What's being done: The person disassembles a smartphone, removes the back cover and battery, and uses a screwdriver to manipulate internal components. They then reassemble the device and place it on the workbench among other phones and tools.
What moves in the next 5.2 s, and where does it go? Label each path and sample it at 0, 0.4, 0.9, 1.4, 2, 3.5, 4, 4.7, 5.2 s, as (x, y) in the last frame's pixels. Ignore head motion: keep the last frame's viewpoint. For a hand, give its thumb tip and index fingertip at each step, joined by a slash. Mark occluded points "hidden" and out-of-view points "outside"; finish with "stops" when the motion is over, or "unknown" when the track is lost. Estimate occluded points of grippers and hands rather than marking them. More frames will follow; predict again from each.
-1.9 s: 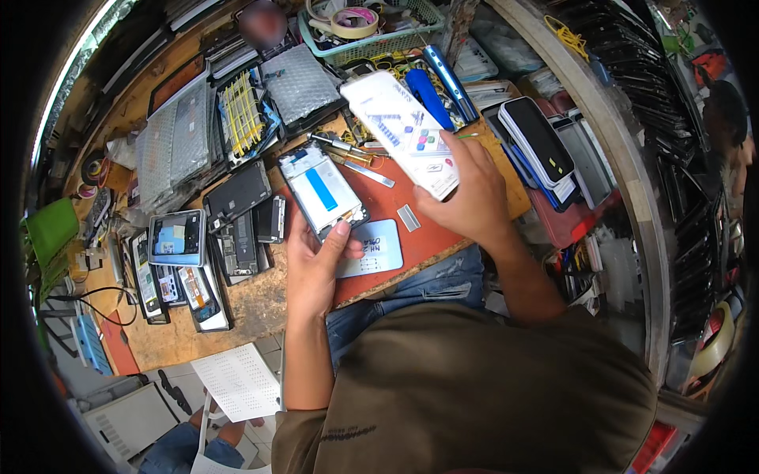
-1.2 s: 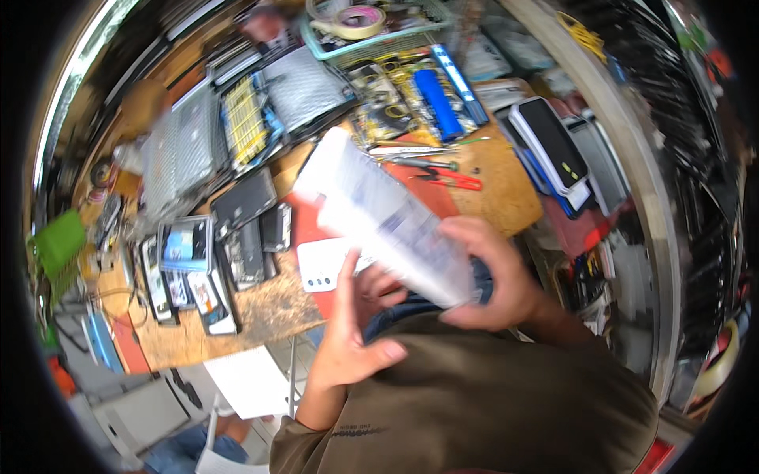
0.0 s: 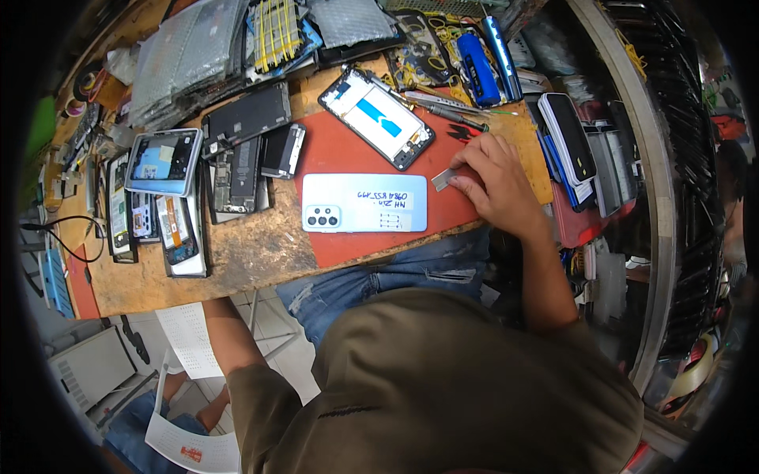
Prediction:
smartphone body: (364, 203) (364, 203) (394, 200) (393, 207) (391, 210) (373, 211) (364, 211) stops
light blue phone back cover: (364, 203) (364, 203) (395, 199) (399, 206) (399, 208) (383, 205) (163, 112) (185, 307) (179, 239)
small razor blade: (442, 180) (456, 160) (466, 141) stops
left hand: (185, 231)/(178, 226) (284, 274)/(274, 260) (366, 234)/(361, 172) (351, 250)/(359, 182) (350, 245)/(363, 183) (363, 231)/(394, 182) (159, 136)/(147, 108) (145, 272)/(142, 254) (163, 256)/(148, 228)
right hand: (456, 184)/(458, 166) (468, 162)/(480, 158) (403, 241)/(414, 159) (394, 250)/(404, 171) (394, 250)/(405, 176) (404, 252)/(411, 185) (409, 251)/(421, 171) (523, 187)/(531, 165) (607, 193)/(611, 191)

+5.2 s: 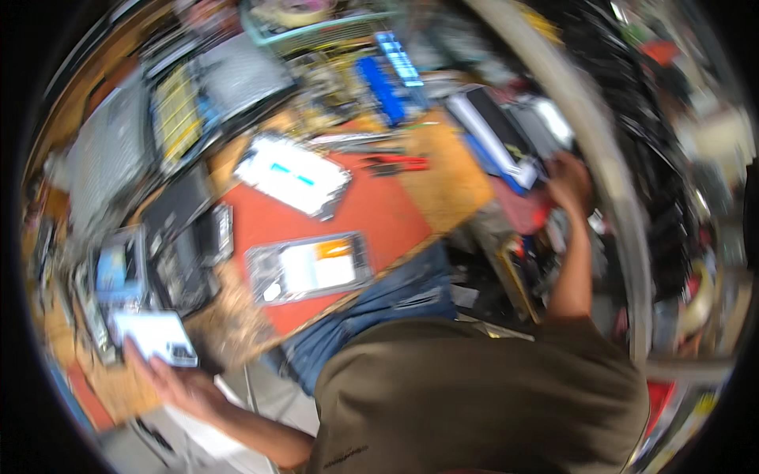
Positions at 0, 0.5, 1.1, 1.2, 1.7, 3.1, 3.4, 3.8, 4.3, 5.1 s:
replacement screen assembly with blue strip: (292, 175) (292, 175) (292, 175) (292, 175) (292, 175) (292, 175) (292, 175) (292, 175) (292, 175) (265, 183)
smartphone body: (308, 268) (308, 268) (308, 268) (308, 268) (308, 268) (293, 261) (297, 264) (299, 261) (299, 263) (264, 294)
light blue phone back cover: (154, 338) (135, 384) (155, 384) (152, 367) (168, 230) stops
silver metal tray: (544, 128) (315, 203) (163, 244) (158, 243) (169, 236) stops
gold precision screwdriver: hidden hidden hidden hidden hidden (307, 146) (299, 151) (379, 125) (373, 208) (302, 220)
left hand: (145, 358)/(125, 334) (146, 401)/(133, 384) (168, 385)/(152, 370) (164, 369)/(162, 347) (146, 293)/(141, 256) (302, 289)/(268, 258) (313, 299)/(297, 279) (334, 314)/(295, 265) (351, 314)/(296, 261) (263, 256)/(201, 232)
right hand: (551, 163)/(555, 159) (397, 226)/(391, 222) (213, 264)/(207, 258) (200, 269)/(194, 260) (362, 214)/(358, 200) (324, 143)/(320, 137) (317, 157)/(322, 146) (378, 97)/(375, 84) (359, 214)/(351, 191) (304, 210)/(302, 200)

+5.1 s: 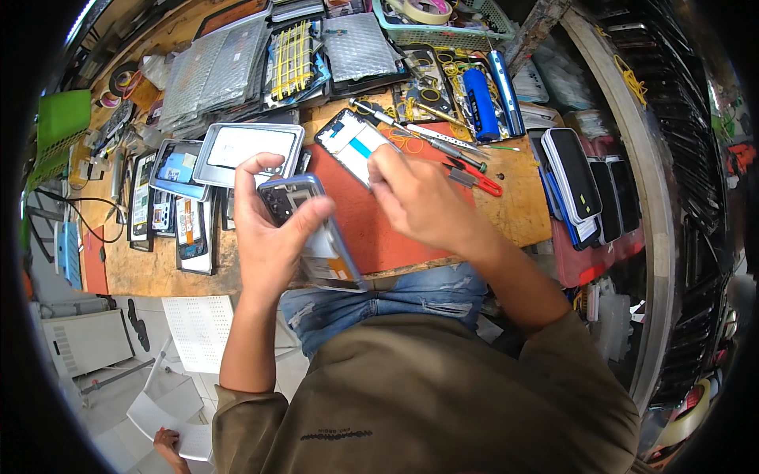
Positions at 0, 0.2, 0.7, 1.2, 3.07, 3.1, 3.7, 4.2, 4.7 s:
replacement screen assembly with blue strip: (353, 146) (369, 137) stops
smartphone body: (314, 235) (351, 238) (368, 231) (357, 219) (357, 225) (357, 225) (343, 209) (340, 207) (356, 220)
gold precision screwdriver: (375, 187) (411, 165) (439, 180) (440, 225) (402, 228) (400, 229) (409, 225) (433, 211) (417, 226)
left hand: (329, 201)/(282, 162) (320, 210)/(303, 183) (341, 239)/(323, 207) (384, 277)/(366, 217) (326, 271)/(326, 250) (334, 263)/(331, 242) (392, 238)/(390, 229) (394, 226)/(388, 220) (216, 162)/(209, 162)
right hand: (380, 181)/(381, 172) (415, 166)/(416, 153) (428, 183)/(425, 161) (426, 221)/(420, 197) (412, 236)/(409, 223) (412, 235)/(408, 221) (416, 229)/(420, 215) (438, 210)/(444, 199) (418, 224)/(429, 222)

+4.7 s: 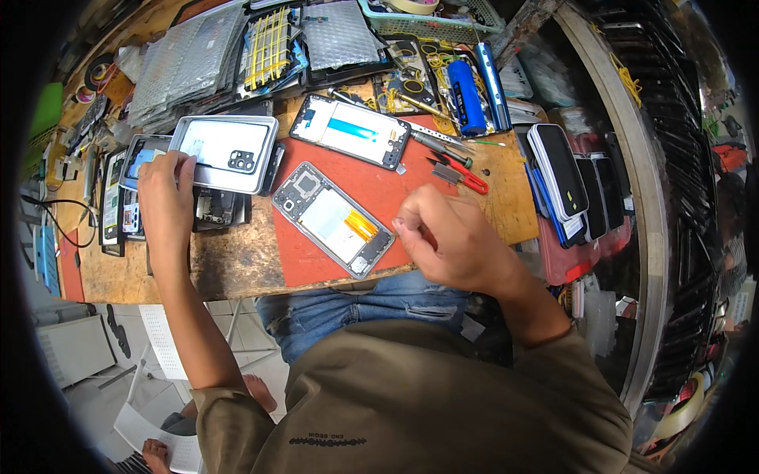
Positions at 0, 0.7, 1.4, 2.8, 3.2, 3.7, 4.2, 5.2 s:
smartphone body: (333, 219) (325, 208) (320, 207) (333, 220) (320, 210) (321, 202) (321, 203) (326, 209)
gold precision screwdriver: (400, 225) (394, 223) hidden (380, 235) (364, 241) hidden hidden (374, 246)
left hand: (186, 159)/(179, 158) (366, 245)/(390, 209) (400, 250)/(399, 181) (307, 232)/(321, 202) (338, 261)/(346, 204) (357, 258)/(359, 200) (365, 258)/(364, 210) (359, 258)/(356, 251)
right hand: (401, 223)/(413, 222) (404, 235)/(407, 222) (401, 253)/(393, 233) (387, 241)/(395, 231) (374, 249)/(373, 237) (373, 251)/(369, 237) (370, 270)/(361, 254) (396, 239)/(392, 240)

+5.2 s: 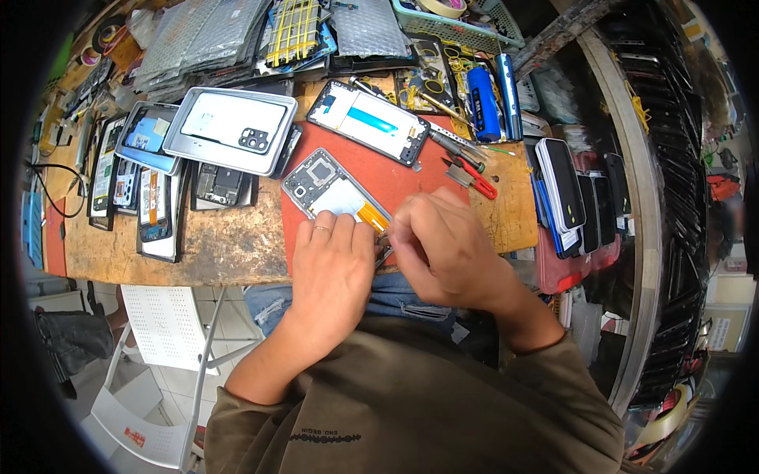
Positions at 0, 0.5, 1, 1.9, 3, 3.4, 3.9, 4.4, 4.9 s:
gold precision screwdriver: (387, 241) (449, 203) (400, 241) (384, 250) (403, 237) (403, 239) (403, 240) (437, 223) (439, 219)
left hand: (365, 252)/(363, 245) (338, 234)/(333, 227) (237, 174)/(237, 164) (384, 260)/(385, 228) (237, 156)/(240, 147) (393, 251)/(402, 186) (380, 255)/(378, 240) (376, 253)/(377, 248) (237, 161)/(230, 160)
right hand: (408, 235)/(407, 236) (453, 189)/(474, 189) (404, 249)/(414, 241) (406, 268)/(401, 258) (401, 239)/(416, 234) (393, 272)/(395, 257) (419, 254)/(419, 236) (437, 212)/(449, 208) (438, 214)/(446, 208)

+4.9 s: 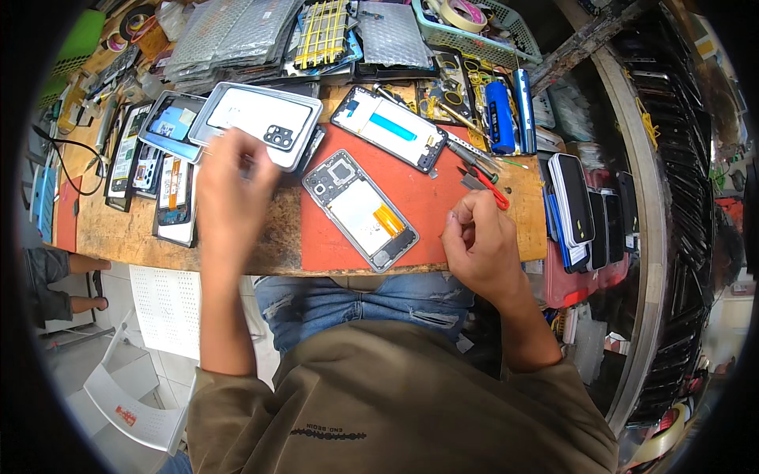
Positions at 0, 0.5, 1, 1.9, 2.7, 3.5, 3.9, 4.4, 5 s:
gold precision screwdriver: (452, 225) (428, 240) (381, 244) hidden hidden hidden hidden hidden (406, 248)
left hand: (260, 156)/(254, 154) (224, 157)/(225, 146) (347, 265)/(374, 236) (364, 277)/(378, 217) (363, 268)/(384, 218) (370, 263)/(382, 210) (376, 259)/(388, 217) (377, 260)/(389, 228) (367, 264)/(364, 258)
right hand: (451, 220)/(459, 215) (435, 236)/(444, 228) (387, 252)/(389, 244) (372, 292)/(364, 274) (370, 271)/(370, 262) (372, 277)/(368, 269) (377, 276)/(371, 266) (373, 294)/(372, 286) (417, 252)/(426, 243)

